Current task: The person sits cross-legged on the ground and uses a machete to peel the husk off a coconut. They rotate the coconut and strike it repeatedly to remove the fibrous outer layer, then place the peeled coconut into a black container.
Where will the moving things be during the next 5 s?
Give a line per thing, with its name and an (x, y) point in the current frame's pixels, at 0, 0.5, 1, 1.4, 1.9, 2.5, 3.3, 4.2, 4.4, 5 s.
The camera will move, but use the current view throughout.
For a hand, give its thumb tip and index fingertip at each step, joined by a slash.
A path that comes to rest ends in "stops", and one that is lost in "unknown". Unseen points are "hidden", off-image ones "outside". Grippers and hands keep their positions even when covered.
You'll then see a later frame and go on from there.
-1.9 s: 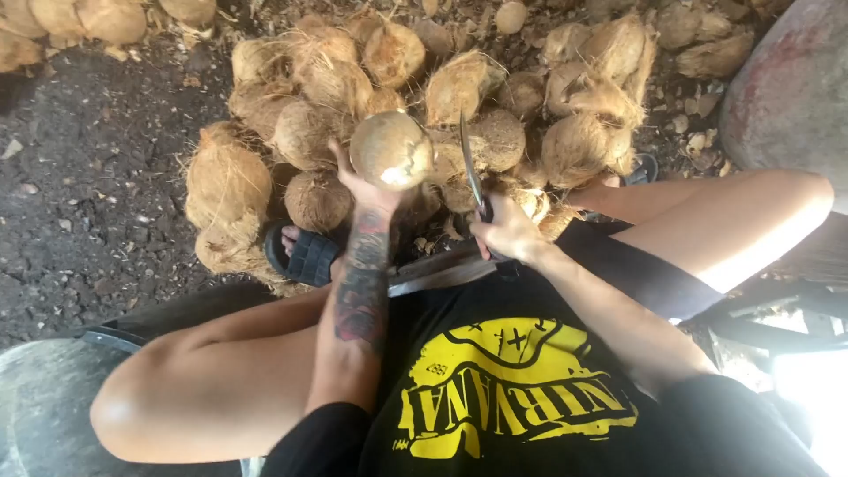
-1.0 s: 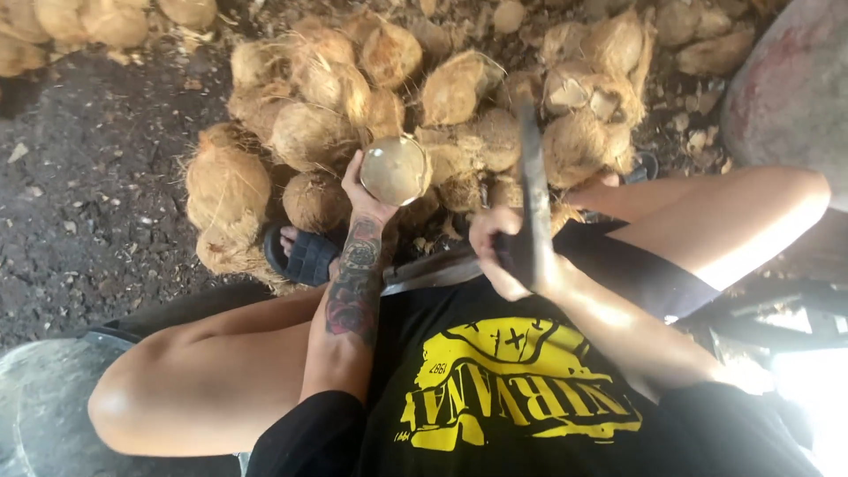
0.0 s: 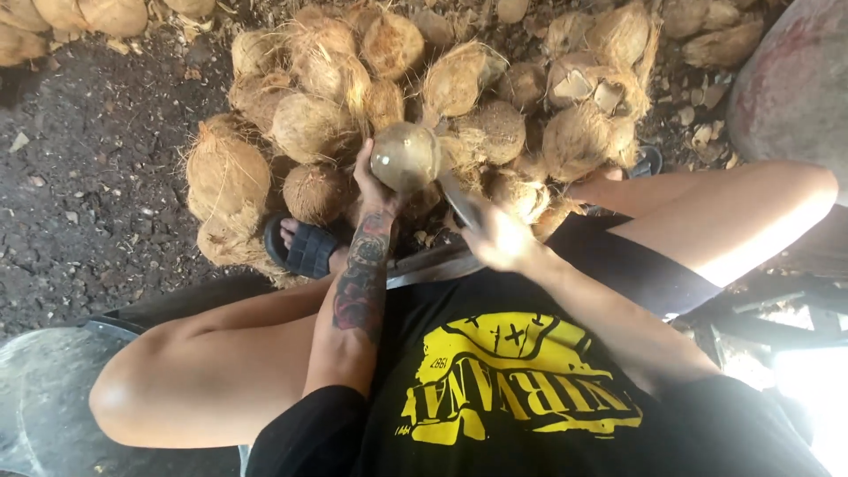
peeled coconut: (405, 156) (403, 150) (412, 154) (405, 153) (414, 165) (416, 170) (410, 163) (405, 152) (406, 143) (425, 160)
curved machete: (457, 199) (480, 189) (518, 135) (490, 193) (455, 175) (476, 136) (467, 165) (481, 155) (448, 190) (451, 166)
left hand: (368, 137)/(391, 133) (363, 140)/(386, 129) (370, 133)/(400, 126) (366, 129)/(395, 118) (384, 143)/(405, 139) (380, 139)/(409, 140) (381, 140)/(403, 144) (368, 129)/(395, 123) (379, 121)/(399, 120) (412, 137)/(421, 145)
right hand: (462, 238)/(464, 208) (469, 245)/(467, 244) (494, 190)/(493, 184) (485, 208)/(484, 201) (484, 205)/(478, 193) (487, 188)/(483, 173) (471, 193)/(473, 202) (482, 198)/(486, 202) (471, 206)/(479, 195) (471, 202)/(470, 189)

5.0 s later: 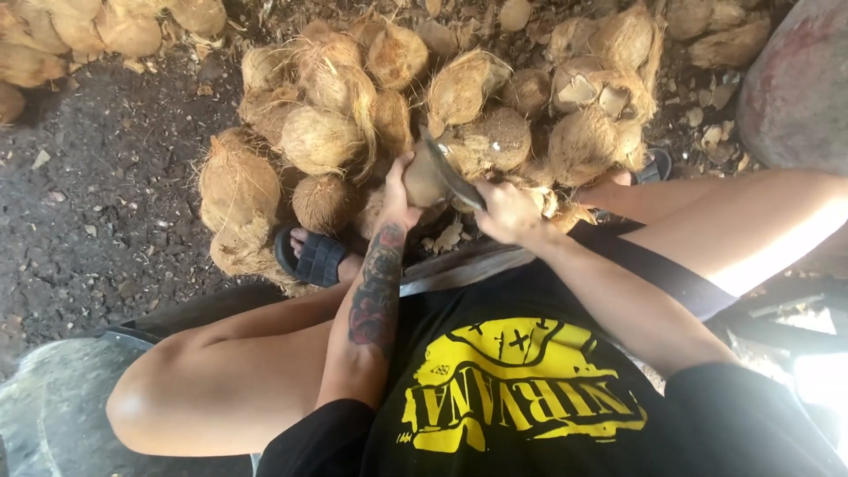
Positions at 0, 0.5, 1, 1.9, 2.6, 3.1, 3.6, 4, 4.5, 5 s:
peeled coconut: (428, 174) (412, 163) (420, 167) (403, 174) (111, 185) (138, 420) (263, 324) (273, 308) (237, 329) (237, 329)
curved machete: (454, 179) (453, 192) (474, 165) (484, 141) (500, 167) stops
large black container: (66, 404) (66, 404) (66, 404) (66, 404) (66, 404) (168, 458) (167, 439) (165, 433) (163, 441) (134, 449)
left hand: (415, 152)/(424, 159) (389, 139)/(406, 151) (396, 146)/(409, 153) (380, 154)/(384, 149) (30, 354)/(40, 348) outside outside outside outside outside
right hand: (475, 213)/(474, 200) (480, 226)/(472, 191) (488, 202)/(484, 199) (477, 179)/(490, 154) (59, 192)/(66, 177) (161, 423)/(127, 434) (282, 322)/(252, 336) (282, 300)/(266, 320) (202, 357)/(199, 355) (102, 329)/(97, 316)

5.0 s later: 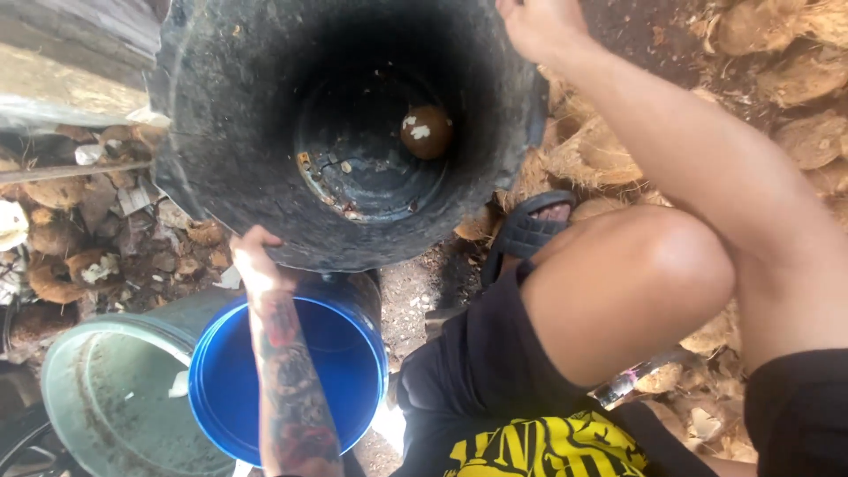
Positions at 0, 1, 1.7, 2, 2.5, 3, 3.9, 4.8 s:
large black container: (358, 119) (370, 93) stops
large hairy coconut: (621, 139) (621, 139) (619, 148) (680, 144) (782, 356) (730, 437) hidden hidden
pointed husked coconut: hidden hidden (523, 177) (511, 173) (735, 80) (757, 259) (727, 306) (727, 306)
round brown coconut: (601, 226) (601, 226) (601, 226) (601, 226) (601, 226) (601, 226) (604, 243) (658, 284)
left hand: (274, 241)/(260, 238) (562, 161)/(602, 135) (565, 184)/(518, 157) (519, 160)/(517, 166) (705, 203)/(688, 183) (795, 342)/(779, 319) (668, 216)/(691, 178) (665, 317)/(687, 246)
right hand: (482, 31)/(487, 12) (693, 170)/(719, 147) (631, 126)/(660, 114) (769, 140)/(759, 139) outside (764, 432)/(789, 434) (770, 357)/(810, 351) (723, 292)/(822, 304)

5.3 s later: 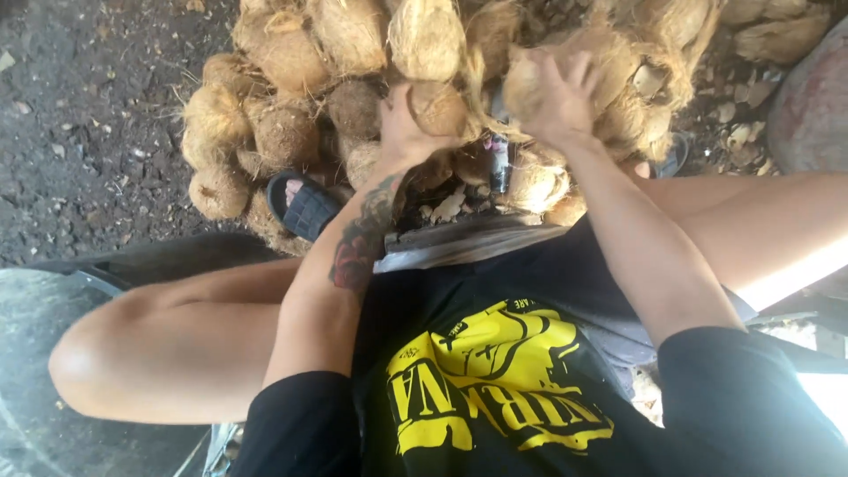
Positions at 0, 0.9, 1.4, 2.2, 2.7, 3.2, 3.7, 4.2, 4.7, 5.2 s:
round brown coconut: (435, 113) (416, 114) (422, 115) stops
pale round coconut: (537, 86) (517, 99) (520, 95) (526, 131) stops
pale tufted coconut: hidden (335, 214) (335, 214) (335, 214) (335, 214) (335, 214) (347, 219) (345, 139) (488, 60) (495, 66)
brown fibrous coconut: hidden hidden hidden (286, 175) (286, 175) (281, 211) (295, 212) (247, 141) (365, 92) (357, 102)
left hand: (461, 143)/(416, 85) (411, 132)/(408, 90) (435, 145)/(402, 104) (243, 101)/(194, 98) (253, 91)/(236, 86) (262, 192)/(237, 178) (298, 207)/(275, 199) (256, 169)/(239, 134) (381, 136)/(355, 51) (292, 176)/(288, 188)
right hand: (517, 126)/(536, 63) (499, 128)/(521, 69) (501, 142)/(526, 56) (274, 172)/(261, 108) (306, 146)/(297, 74) (309, 150)/(260, 136) (368, 249)/(327, 223) (349, 188)/(325, 113) (470, 88)/(503, 17) (489, 39)/(518, 3)

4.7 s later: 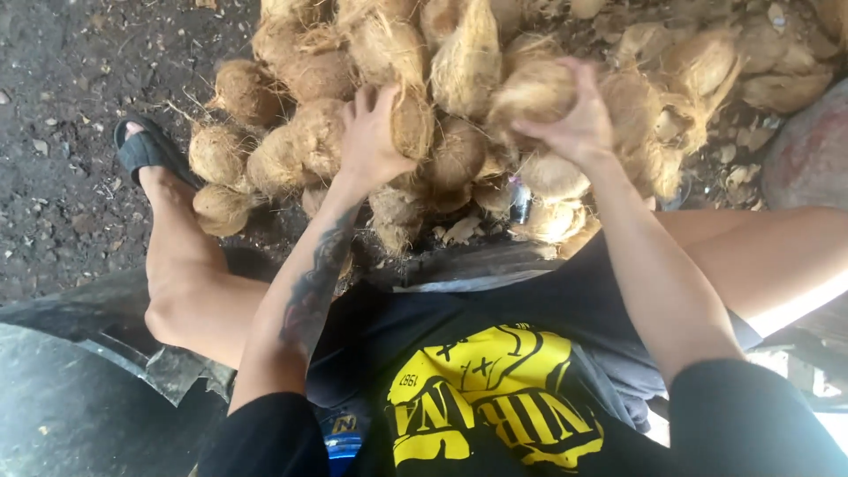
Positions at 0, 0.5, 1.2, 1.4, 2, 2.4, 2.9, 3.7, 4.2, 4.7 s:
brown fibrous coconut: (324, 258) (324, 258) (318, 257) (323, 257) (386, 215) (512, 162) (657, 111) (672, 156) (649, 112) (638, 119)
small golden coconut: (220, 152) (220, 152) (220, 152) (220, 152) (220, 152) (237, 97) (256, 89) stops
left hand: (417, 167)/(398, 80) (313, 196)/(307, 207) (234, 192)/(210, 184) (223, 189)/(214, 192) (214, 162)/(197, 165) (250, 87)/(201, 68) (292, 93)/(247, 67) (416, 145)/(377, 83) (420, 137)/(372, 84) (419, 145)/(375, 80)
right hand: (515, 128)/(555, 61) (540, 81)/(571, 48) (331, 290)/(301, 254) (338, 270)/(308, 250) (393, 250)/(373, 181) (509, 196)/(520, 121) (639, 130)/(709, 64) (657, 144)/(722, 119) (616, 129)/(699, 77) (449, 138)/(472, 69)

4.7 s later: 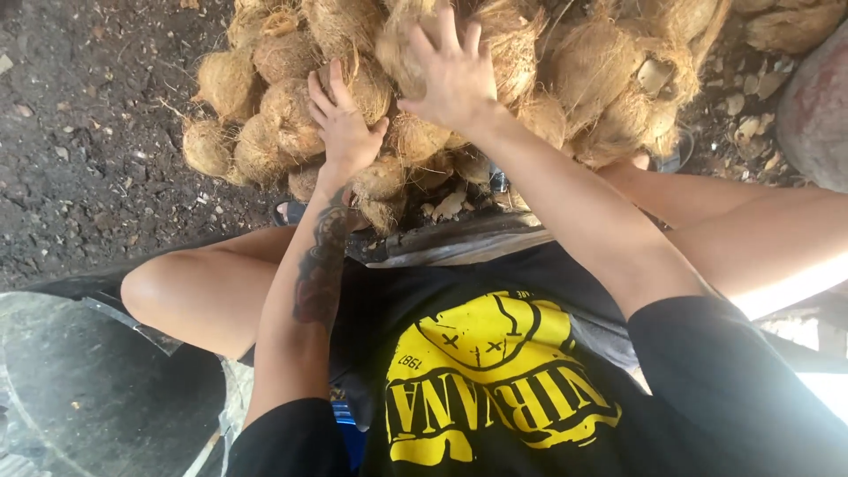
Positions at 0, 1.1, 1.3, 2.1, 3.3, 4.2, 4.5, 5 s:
curved machete: (498, 179) (492, 160) (493, 168) (459, 154) (327, 74) (548, 172) (549, 144) (518, 146)
pale round coconut: (537, 122) (585, 110) (598, 110) (597, 109) (464, 89) (476, 81) (464, 92) (406, 173)
left hand: (387, 120)/(331, 57) (510, 171)/(488, 168) (506, 174)/(486, 172) (468, 158)/(463, 168) (350, 137)/(360, 139) (522, 95)/(435, 63) (496, 110)/(440, 74) (428, 191)/(376, 149)
right hand: (402, 106)/(415, 33) (559, 137)/(602, 81) (576, 140)/(615, 74) (568, 135)/(622, 76) (438, 96)/(483, 44) (538, 157)/(541, 158) (517, 166)/(521, 171) (488, 217)/(482, 220)

